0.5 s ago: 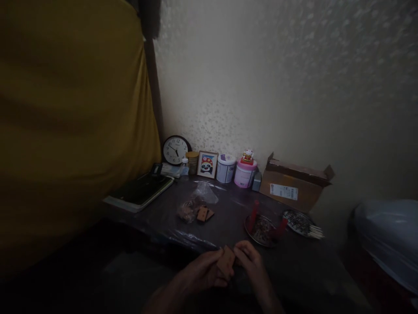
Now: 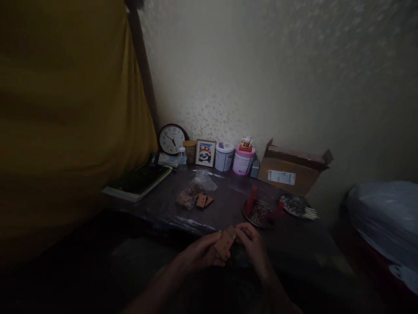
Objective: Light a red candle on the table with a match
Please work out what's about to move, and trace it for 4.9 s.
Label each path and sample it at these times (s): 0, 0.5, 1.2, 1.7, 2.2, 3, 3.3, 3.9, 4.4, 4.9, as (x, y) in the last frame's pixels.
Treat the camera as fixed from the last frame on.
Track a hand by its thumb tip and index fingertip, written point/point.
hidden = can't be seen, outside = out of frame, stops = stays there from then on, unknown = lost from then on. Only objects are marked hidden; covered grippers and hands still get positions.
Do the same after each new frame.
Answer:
brown matchbox: (225, 243) (221, 244) (219, 250) (219, 255) (219, 241) (219, 242) (218, 238) (220, 236) (226, 232) (225, 232)
wooden matchstick: hidden hidden hidden hidden hidden hidden hidden hidden (238, 227) (249, 222)
left hand: (219, 233)/(231, 241) (221, 233)/(230, 239) (223, 238)/(229, 241) (226, 244)/(231, 245) (221, 234)/(224, 226) (221, 237)/(226, 229) (221, 230)/(223, 229) (222, 224)/(223, 229) (226, 231)/(228, 227) (226, 232)/(227, 226)
right hand: (235, 228)/(236, 231) (233, 232)/(232, 235) (230, 240)/(225, 242) (230, 246)/(227, 251) (236, 233)/(231, 233) (228, 234)/(226, 237) (230, 236)/(230, 240) (223, 241)/(221, 245) (236, 230)/(238, 233) (245, 225)/(249, 219)

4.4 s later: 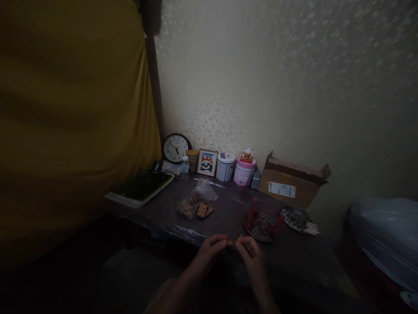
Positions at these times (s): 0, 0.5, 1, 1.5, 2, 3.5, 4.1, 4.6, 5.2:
brown matchbox: (226, 243) (225, 244) (226, 245) (231, 253) (231, 250) (223, 252) (208, 259) stops
wooden matchstick: (238, 239) (249, 234) (252, 242) (240, 252) (242, 249) (256, 237) (261, 236) (265, 233) (265, 227)
left hand: (226, 242)/(228, 238) (226, 243)/(227, 237) (225, 245)/(226, 241) (227, 254)/(227, 247) (228, 251)/(227, 247) (223, 250)/(222, 246) (202, 260)/(205, 257) (196, 262)/(201, 257) (196, 263)/(202, 258)
right hand: (236, 242)/(238, 245) (245, 237)/(250, 231) (259, 242)/(258, 242) (248, 258)/(243, 251) (252, 259)/(248, 253) (261, 240)/(259, 239) (266, 238)/(263, 239) (273, 237)/(270, 238) (274, 230)/(271, 231)

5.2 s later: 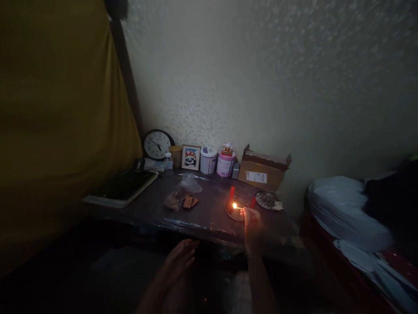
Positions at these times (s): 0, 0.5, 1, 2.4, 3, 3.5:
wooden matchstick: (240, 208) (240, 200) hidden (238, 187) stops

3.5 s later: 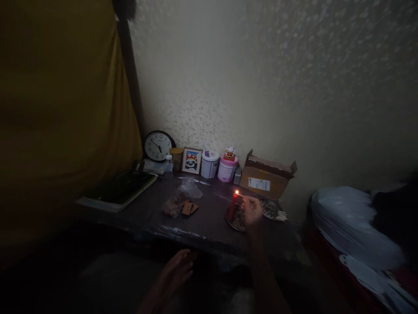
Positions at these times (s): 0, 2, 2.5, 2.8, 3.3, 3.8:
wooden matchstick: (240, 195) (315, 204) (288, 223) (287, 223) (283, 219) (282, 218)
right hand: (245, 196)/(245, 199) (313, 210)/(308, 213) (294, 225)/(293, 228) (292, 225)/(289, 227) (285, 220)/(282, 222) (286, 219)/(283, 221)

